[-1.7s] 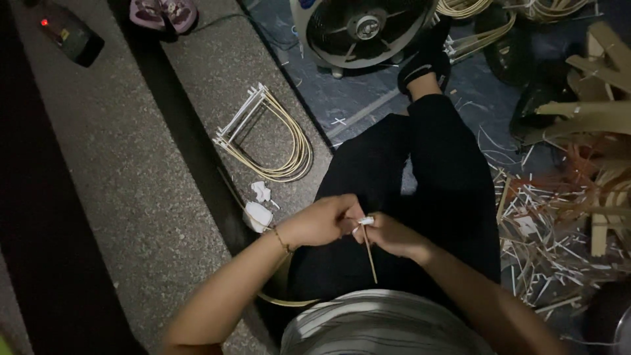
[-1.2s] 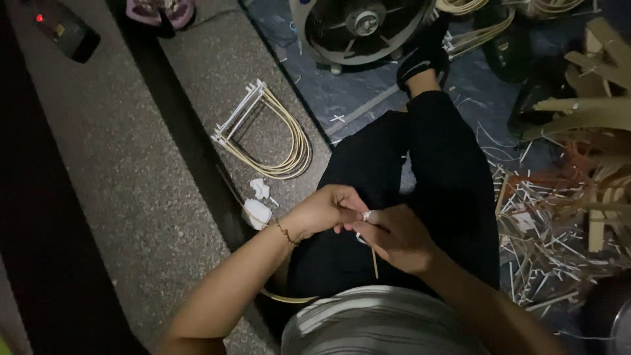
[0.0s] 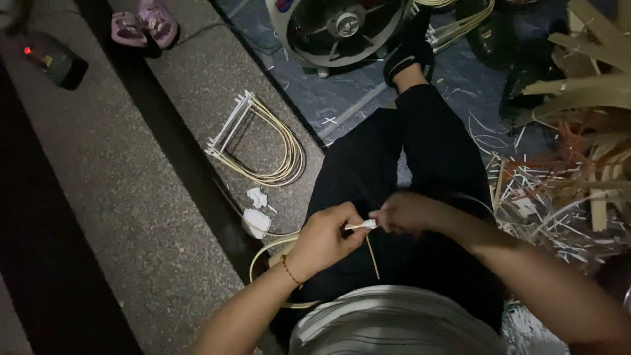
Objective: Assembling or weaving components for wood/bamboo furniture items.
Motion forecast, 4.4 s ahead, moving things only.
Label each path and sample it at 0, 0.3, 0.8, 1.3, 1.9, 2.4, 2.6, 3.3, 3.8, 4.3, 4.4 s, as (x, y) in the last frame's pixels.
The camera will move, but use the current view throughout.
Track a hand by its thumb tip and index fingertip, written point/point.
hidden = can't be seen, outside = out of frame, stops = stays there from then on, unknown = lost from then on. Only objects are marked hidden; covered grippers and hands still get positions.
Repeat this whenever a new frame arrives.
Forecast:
U-shaped bamboo frame with crossbar: (315, 264) (316, 266) (317, 262) (314, 256) (313, 259) (322, 257) (313, 259) (325, 262) (339, 275) (332, 264) (328, 254)
long white binding strip: (380, 221) (377, 229) (402, 208) (411, 257) (461, 179) (364, 185) (344, 203) (411, 228) (357, 218) (355, 217) (351, 224)
left hand: (367, 232)/(356, 226) (370, 234)/(357, 230) (356, 215)/(357, 204) (351, 217)/(350, 210) (343, 203)/(337, 200) (347, 191)/(347, 195) (343, 187)/(347, 193) (337, 228)/(328, 220) (348, 247)/(338, 237) (340, 230)/(334, 223) (338, 217)/(328, 213)
right hand: (378, 223)/(395, 234) (373, 225)/(389, 238) (367, 240)/(364, 236) (381, 222)/(383, 235) (532, 160)/(538, 160) (376, 190)/(366, 176) (353, 222)/(352, 226) (367, 200)/(350, 185) (358, 208)/(366, 229) (367, 223)/(369, 225) (365, 256)/(365, 255)

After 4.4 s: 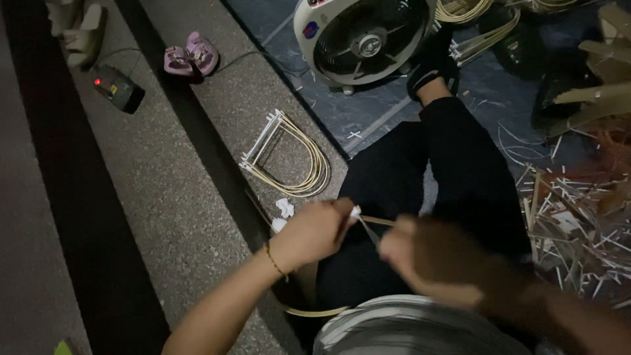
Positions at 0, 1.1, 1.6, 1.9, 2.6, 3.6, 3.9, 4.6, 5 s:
U-shaped bamboo frame with crossbar: (345, 260) (353, 275) (350, 277) (345, 275) (342, 261) (350, 274) (342, 270) (339, 267) (347, 273)
long white binding strip: (369, 232) (383, 213) (384, 220) (378, 236) (359, 248) (383, 227) (392, 235) (387, 228) (367, 246)
left hand: (355, 225)/(346, 220) (362, 246)/(359, 243) (362, 249)/(365, 249) (356, 251)/(355, 249) (363, 233)/(352, 227) (370, 263)/(369, 249) (366, 252)/(359, 246) (362, 240)/(357, 237) (367, 252)/(365, 247)
right hand: (382, 263)/(383, 262) (402, 214)/(394, 213) (395, 210)/(387, 208) (395, 236)/(393, 246) (381, 269)/(362, 252) (396, 223)/(389, 228) (401, 238)/(395, 242) (403, 240)/(397, 235) (373, 259)/(366, 265)

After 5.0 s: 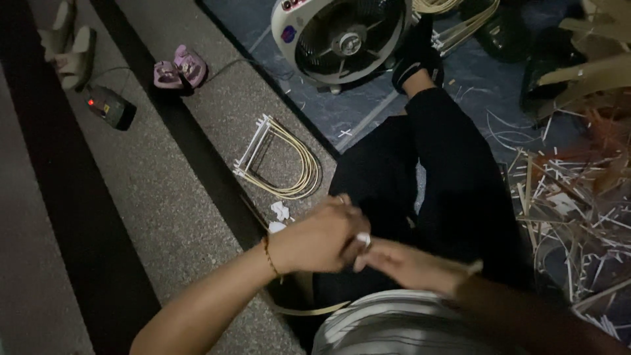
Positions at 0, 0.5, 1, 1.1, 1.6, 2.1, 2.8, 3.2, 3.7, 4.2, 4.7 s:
long white binding strip: (364, 242) (416, 261) (375, 259) (372, 251) (375, 253) (378, 257) (375, 248) (386, 243) (390, 223) (395, 221) (392, 230)
left hand: (359, 248)/(356, 243) (373, 268)/(359, 263) (366, 242)/(367, 240) (367, 261)/(365, 256) (362, 245)/(359, 241) (369, 252)/(364, 246) (373, 263)/(366, 254) (367, 263)/(361, 260) (365, 240)/(358, 237) (366, 247)/(358, 245) (359, 238)/(353, 239)
right hand: (371, 254)/(364, 260) (385, 251)/(380, 256) (388, 282)/(375, 279) (386, 249)/(378, 248) (384, 269)/(374, 281) (388, 269)/(379, 276) (384, 246)/(380, 250) (397, 248)/(400, 256) (400, 235)/(398, 240) (406, 224)/(406, 233) (409, 237)/(405, 246)

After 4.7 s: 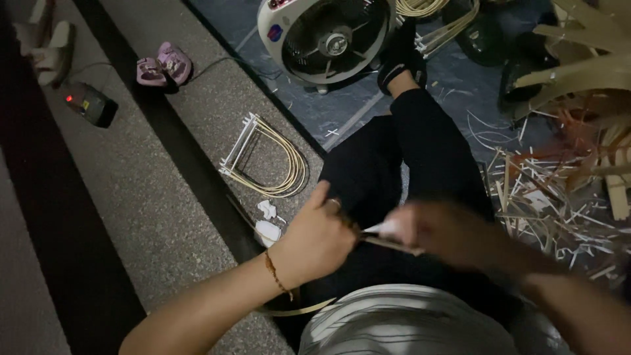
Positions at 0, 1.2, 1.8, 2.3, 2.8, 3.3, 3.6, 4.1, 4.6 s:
long white binding strip: (381, 229) (372, 257) (377, 225) (377, 222) (381, 231) (380, 249) (377, 226) (380, 232) (368, 249)
left hand: (349, 238)/(342, 239) (363, 254)/(358, 244) (359, 264)/(351, 258) (359, 259)/(354, 252) (356, 255)/(347, 247) (346, 247)/(342, 246) (362, 264)/(360, 249) (360, 259)/(350, 253) (372, 273)/(363, 263)
right hand: (397, 235)/(394, 244) (383, 271)/(373, 276) (392, 225)/(391, 235) (393, 227)/(385, 233) (398, 241)/(391, 249) (398, 257)/(388, 261) (389, 230)/(390, 239) (390, 239)/(390, 251) (387, 247)/(373, 251)

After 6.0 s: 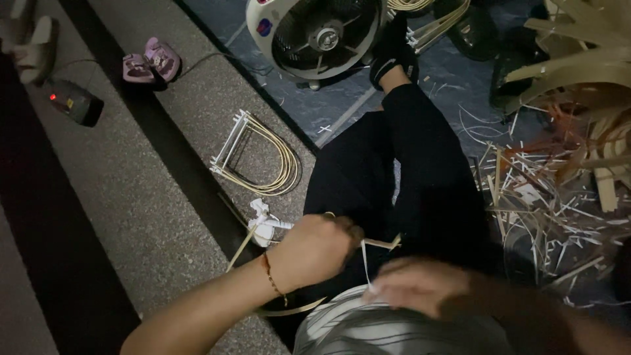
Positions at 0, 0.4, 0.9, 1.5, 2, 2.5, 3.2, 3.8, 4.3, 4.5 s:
U-shaped bamboo frame with crossbar: (301, 264) (300, 263) (300, 263) (298, 265) (295, 268) (296, 268) (297, 265) (293, 263) (282, 246) (276, 235)
long white binding strip: (366, 266) (370, 262) (368, 267) (367, 253) (377, 249) (368, 267) (368, 256) (375, 255) (354, 166) (294, 124)
left hand: (347, 252)/(351, 242) (352, 249)/(347, 244) (358, 253)/(353, 247) (359, 266)/(359, 260) (354, 267)/(347, 263) (357, 257)/(350, 250) (368, 268)/(369, 260) (362, 246)/(358, 242) (344, 196)/(344, 187) (305, 147)/(303, 141)
right hand: (386, 287)/(375, 293) (394, 273)/(386, 275) (385, 293)/(371, 298) (379, 255)/(377, 257) (394, 248)/(400, 259) (410, 265)/(402, 281) (388, 263)/(379, 258) (387, 272)/(381, 273) (384, 205)/(373, 190) (403, 245)/(396, 237)

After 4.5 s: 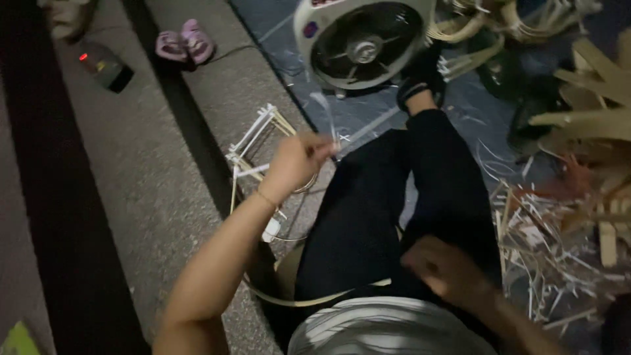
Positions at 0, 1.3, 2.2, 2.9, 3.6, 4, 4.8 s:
U-shaped bamboo frame with crossbar: (291, 232) (326, 222) (322, 278) (330, 260) stops
long white binding strip: (330, 128) (333, 187) (363, 235) (392, 217) (389, 239) stops
left hand: (336, 152)/(334, 147) (367, 196)/(378, 185) (353, 214)/(361, 221) (388, 235)/(384, 231) (387, 238)/(386, 225) (394, 238)/(387, 234) (386, 233)/(389, 227)
right hand: (410, 267)/(404, 257) (375, 219)/(367, 199) (368, 250)/(362, 249) (387, 200)/(390, 200) (400, 265)/(392, 247) (406, 224)/(399, 241) (398, 258)/(392, 245)

